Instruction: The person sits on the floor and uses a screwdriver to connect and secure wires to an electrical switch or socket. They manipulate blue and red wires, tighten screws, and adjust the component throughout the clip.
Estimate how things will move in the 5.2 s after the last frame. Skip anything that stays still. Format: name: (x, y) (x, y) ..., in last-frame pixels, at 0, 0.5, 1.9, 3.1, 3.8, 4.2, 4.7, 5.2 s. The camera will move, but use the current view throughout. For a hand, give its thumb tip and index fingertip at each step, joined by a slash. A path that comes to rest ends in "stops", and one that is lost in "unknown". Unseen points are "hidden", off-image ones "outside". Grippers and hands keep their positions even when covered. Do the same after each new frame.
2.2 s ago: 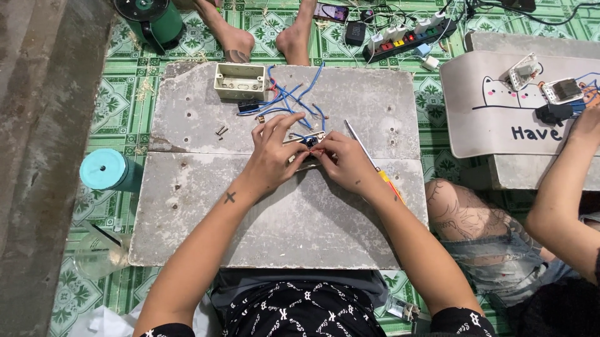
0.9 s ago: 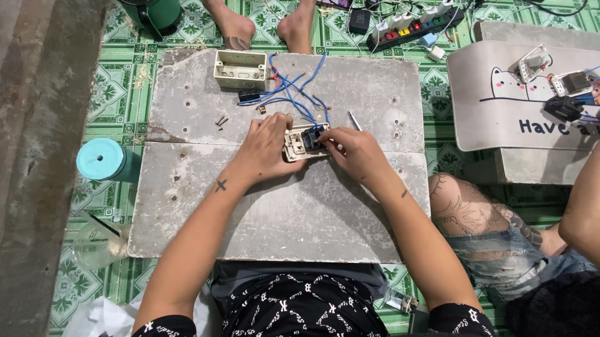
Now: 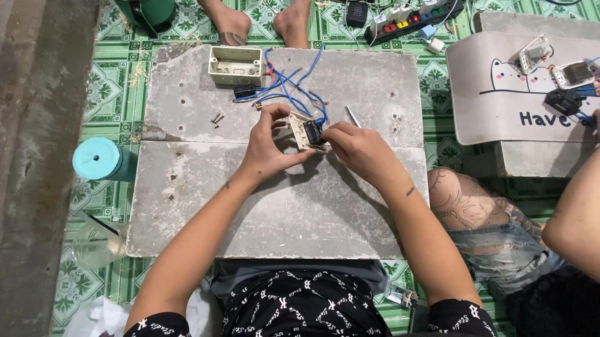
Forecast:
cream switch plate with black modules and wires: (306, 132) (304, 131) (306, 136) (305, 141) (312, 140) (312, 137) (304, 151) (301, 163)
left hand: (313, 154)/(287, 113) (315, 153)/(295, 106) (313, 162)/(299, 121) (310, 149)/(292, 133) (302, 154)/(303, 155) (313, 168)/(308, 167) (282, 115)/(282, 119) (276, 116)/(279, 116)
right hand: (332, 137)/(327, 140) (327, 141)/(320, 141) (324, 144)/(321, 145) (323, 133)/(319, 130) (311, 164)/(313, 109) (320, 172)/(319, 107) (324, 178)/(304, 123) (324, 192)/(297, 144)

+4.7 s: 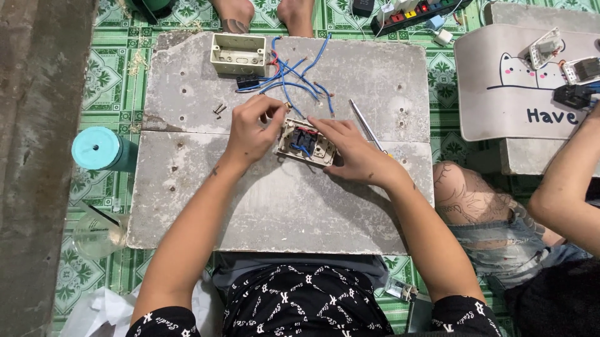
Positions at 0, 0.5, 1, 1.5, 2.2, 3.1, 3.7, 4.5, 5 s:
cream switch plate with black modules and wires: (307, 144) (305, 157) (305, 158) (305, 158) (305, 158) (305, 158) (308, 160) (307, 156) (307, 154)
left hand: (286, 107)/(287, 111) (280, 108)/(282, 108) (286, 121)/(291, 116) (287, 119)/(288, 117) (283, 117)/(287, 115) (314, 135)/(308, 131) (302, 152)/(311, 145) (304, 171)/(314, 145) (302, 168)/(309, 141)
right hand: (328, 172)/(308, 115) (328, 186)/(301, 137) (350, 142)/(326, 114) (340, 139)/(324, 129) (334, 133)/(323, 126) (315, 136)/(316, 136) (329, 135)/(330, 137) (339, 128)/(336, 123) (337, 132)/(333, 128)

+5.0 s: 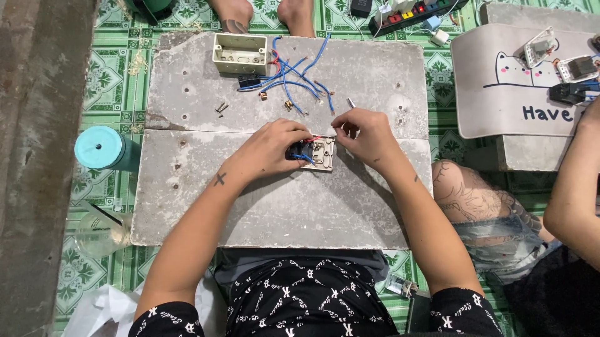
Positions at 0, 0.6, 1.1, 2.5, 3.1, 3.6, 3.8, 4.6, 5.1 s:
cream switch plate with black modules and wires: (308, 152) (318, 141) (321, 143) (322, 144) (323, 137) (320, 135) stops
red and yellow screwdriver: (352, 104) (352, 104) (352, 104) (352, 104) (352, 104) (352, 104) (383, 151) (452, 74) (430, 42)
left hand: (304, 165)/(311, 138) (317, 156)/(312, 131) (318, 156)/(317, 134) (323, 156)/(318, 134) (322, 150)/(314, 128) (320, 148)/(311, 128) (319, 147)/(310, 127) stops
right hand: (339, 129)/(334, 125) (336, 131)/(334, 128) (332, 134)/(329, 129) (331, 133)/(324, 128) (347, 117)/(338, 115) (375, 129)/(372, 106) (378, 170)/(384, 146) (489, 51)/(481, 52) outside

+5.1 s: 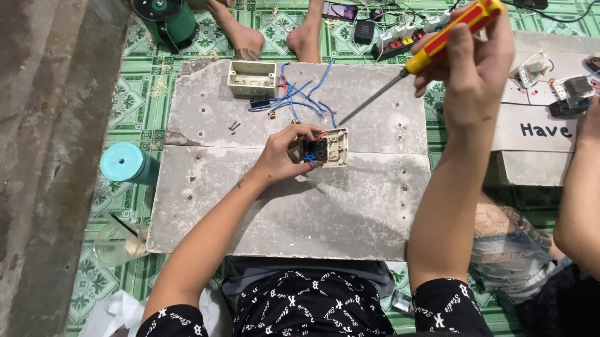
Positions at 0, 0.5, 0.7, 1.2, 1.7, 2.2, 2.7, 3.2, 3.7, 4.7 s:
cream switch plate with black modules and wires: (323, 148) (324, 147) (324, 147) (324, 149) (323, 148) (322, 146) (322, 148) (317, 142) (310, 133) (300, 129)
red and yellow screwdriver: (417, 64) (391, 75) (378, 77) (372, 79) (371, 82) (365, 88) (398, 78) (421, 102) (423, 107) (391, 114)
left hand: (320, 162)/(313, 141) (322, 161)/(313, 141) (322, 161)/(313, 140) (321, 162)/(313, 142) (321, 161)/(311, 141) (320, 160)/(312, 139) (317, 162)/(312, 140) (303, 152)/(314, 141) (300, 149)/(308, 151) (280, 139)/(302, 135)
right hand: (459, 22)/(452, 21) (425, 34)/(423, 29) (409, 35)/(412, 36) (406, 40)/(407, 37) (408, 42)/(409, 35) (396, 53)/(412, 20) (436, 40)/(461, 13) (443, 78)/(457, 61) (441, 87)/(452, 74) (411, 101)/(418, 98)

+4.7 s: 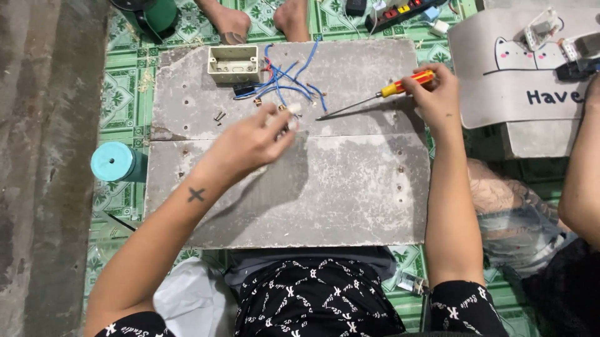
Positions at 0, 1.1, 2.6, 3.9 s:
cream switch plate with black modules and wires: (286, 117) (297, 126) (316, 128) (340, 119)
red and yellow screwdriver: (381, 95) (370, 107) (365, 107) (365, 107)
left hand: (266, 129)/(289, 124) (289, 141)/(294, 144) (275, 128)/(278, 128) (272, 128)/(273, 130)
right hand: (404, 78)/(413, 74) (391, 97)/(397, 87) (321, 156)/(309, 95) (327, 146)/(336, 88)

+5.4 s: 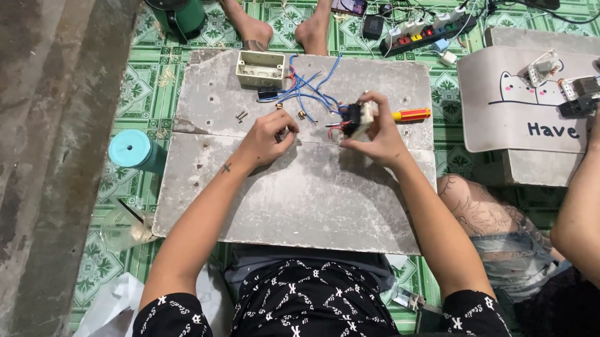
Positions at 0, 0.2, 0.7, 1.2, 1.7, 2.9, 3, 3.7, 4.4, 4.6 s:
cream switch plate with black modules and wires: (358, 122) (358, 129) (368, 130) (361, 131) (343, 127) (340, 130) (340, 130) (342, 129) (337, 134) (340, 130)
left hand: (294, 131)/(295, 133) (294, 131)/(295, 132) (293, 132)/(298, 133) (294, 129)/(299, 130) (317, 157)/(321, 133) (323, 158)/(337, 134) (323, 159)/(336, 132) (322, 155)/(337, 132) (307, 137)/(313, 125) (304, 134)/(309, 122)
right hand: (341, 145)/(361, 98) (352, 146)/(364, 98) (404, 121)/(354, 96) (400, 119)/(351, 99) (364, 122)/(346, 102) (347, 128)/(338, 103) (347, 129)/(339, 102) (345, 128)/(340, 101) (331, 158)/(332, 114) (338, 152)/(336, 116)

